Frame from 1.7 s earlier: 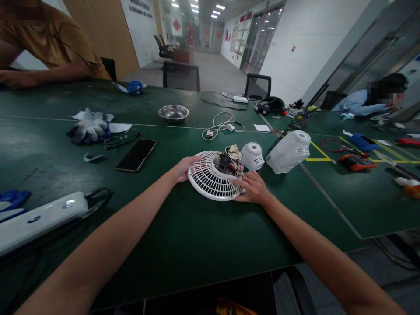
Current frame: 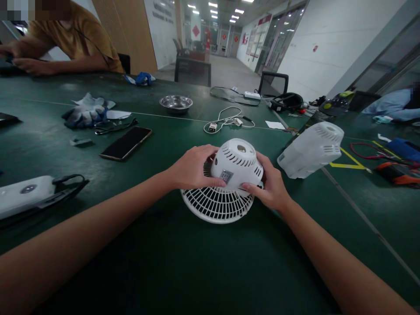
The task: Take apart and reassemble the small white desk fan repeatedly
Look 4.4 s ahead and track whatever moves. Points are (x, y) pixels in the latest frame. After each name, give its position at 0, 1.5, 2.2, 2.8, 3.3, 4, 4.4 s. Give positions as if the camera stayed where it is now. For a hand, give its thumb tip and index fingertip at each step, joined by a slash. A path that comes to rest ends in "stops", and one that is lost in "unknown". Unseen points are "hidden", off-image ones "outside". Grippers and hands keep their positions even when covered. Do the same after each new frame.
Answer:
white fan grille with motor: (217, 194) (217, 189) (218, 189) (223, 179) (244, 155) (219, 153) (218, 152)
white vented motor cover: (237, 164) (233, 166) (232, 166) (244, 156) (255, 158) (269, 155) (269, 158)
left hand: (227, 184)/(224, 155) (221, 197)/(229, 142) (221, 193)/(231, 149) (213, 159)/(214, 139) (206, 154)/(212, 148) (200, 150)/(199, 152) (199, 149)/(198, 151)
right hand: (240, 184)/(248, 149) (234, 199)/(244, 152) (236, 196)/(241, 154) (239, 178)/(259, 141) (265, 163)/(253, 157) (264, 162)/(274, 147) (297, 155)/(330, 147)

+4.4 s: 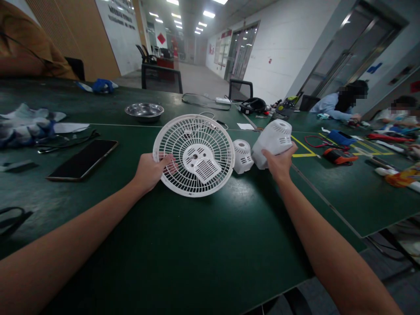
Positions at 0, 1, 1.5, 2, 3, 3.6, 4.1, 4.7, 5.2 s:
white fan grille with motor: (194, 156) (195, 156) (198, 156) (200, 155) (214, 154) (195, 178) (196, 178) (193, 186) (189, 200)
white vented motor cover: hidden hidden (296, 119) (236, 149) (227, 152) (227, 152) (237, 136) (207, 159) (203, 165)
left hand: (174, 155)/(173, 158) (175, 155)/(174, 158) (175, 154)/(175, 158) (175, 153)/(175, 159) (167, 145)/(177, 161) (177, 155)/(180, 158) (178, 154)/(179, 159) (195, 172)/(197, 148) (197, 186)/(200, 162)
right hand: (264, 150)/(287, 141) (273, 143)/(293, 136) (280, 138)/(307, 126) (230, 158)/(244, 150) (229, 160)/(218, 153) (226, 164)/(230, 146) (246, 144)/(243, 139) (215, 176)/(221, 143) (210, 184)/(212, 149)

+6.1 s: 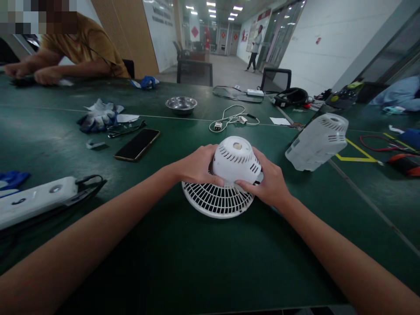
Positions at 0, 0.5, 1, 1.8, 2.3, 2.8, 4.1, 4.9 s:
white fan grille with motor: (218, 191) (225, 178) (226, 179) (226, 169) (239, 156) (236, 157) (228, 152) (228, 152)
white vented motor cover: (236, 161) (237, 161) (237, 161) (242, 149) (251, 155) (278, 146) hidden hidden
stack of white motor covers: (317, 142) (317, 142) (317, 142) (317, 142) (317, 142) (317, 142) (311, 130) (313, 138)
left hand: (226, 187)/(232, 152) (227, 192)/(232, 134) (230, 188)/(234, 141) (207, 142)/(208, 138) (211, 144)/(212, 145) (213, 147)/(210, 150) (207, 145)/(206, 147) (207, 145)/(205, 147)
right hand: (236, 181)/(246, 144) (243, 186)/(250, 146) (244, 187)/(245, 148) (242, 173)/(257, 137) (258, 165)/(244, 153) (271, 155)/(287, 139) (298, 145)/(334, 130) unknown

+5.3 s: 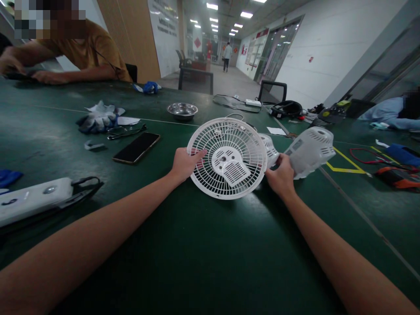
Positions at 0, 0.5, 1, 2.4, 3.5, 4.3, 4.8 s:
white fan grille with motor: (227, 159) (229, 159) (232, 171) (220, 178) (219, 198) (222, 186) (222, 186)
white vented motor cover: (266, 151) hidden hidden (238, 159) (239, 168) (236, 169) (235, 168)
left hand: (206, 151)/(205, 153) (206, 150)/(205, 152) (193, 135)/(209, 153) (208, 151)/(209, 153) (228, 185)/(229, 165) (230, 195)/(232, 139) (229, 195)/(232, 140)
right hand: (258, 162)/(273, 155) (263, 161)/(250, 159) (251, 173)/(258, 155) (243, 175)/(253, 145) (241, 186)/(248, 149) (244, 192)/(245, 156) (246, 193)/(243, 156)

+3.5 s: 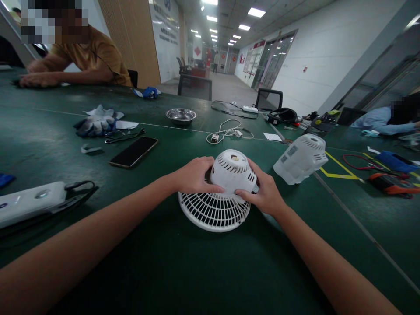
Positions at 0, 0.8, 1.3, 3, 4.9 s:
white fan grille with motor: (214, 203) (217, 191) (216, 191) (232, 172) (222, 167)
white vented motor cover: (234, 173) (230, 174) (230, 173) (244, 168) hidden
stack of white motor covers: (301, 159) (301, 159) (301, 159) (301, 159) (307, 152)
left hand: (223, 190)/(225, 170) (225, 200)/(227, 144) (224, 199)/(226, 145) (209, 155)/(207, 157) (202, 155)/(201, 155)
right hand: (235, 191)/(242, 155) (238, 197)/(239, 161) (241, 198)/(238, 161) (254, 167)/(246, 158) (304, 157)/(335, 149)

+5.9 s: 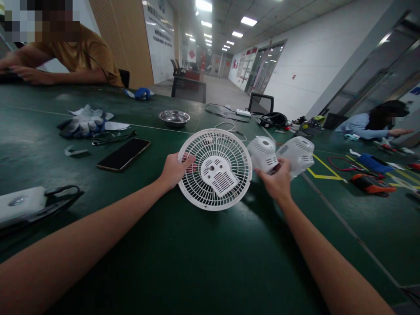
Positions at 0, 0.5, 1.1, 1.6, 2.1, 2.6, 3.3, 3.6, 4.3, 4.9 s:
white fan grille with motor: (215, 170) (215, 170) (224, 165) (213, 182) (212, 182) (211, 186) (207, 206) (206, 203) (214, 190) (213, 189)
white vented motor cover: (263, 154) (249, 161) (248, 161) (247, 162) (254, 160) (225, 165) (226, 175) (225, 175) stops
left hand: (196, 157)/(195, 157) (195, 155)/(194, 160) (178, 142)/(194, 157) (197, 160)/(198, 164) (198, 160)/(199, 164) (199, 160)/(199, 153) (216, 187)/(215, 172) (215, 190)/(216, 172) (215, 194)/(217, 146) (217, 196)/(221, 153)
right hand: (257, 168)/(276, 160) (248, 169)/(252, 166) (244, 171)/(249, 159) (239, 176)/(247, 159) (266, 159)/(262, 157) (228, 184)/(239, 155) (231, 192)/(236, 159) (230, 190)/(233, 162) (223, 194)/(234, 158) (232, 194)/(231, 161)

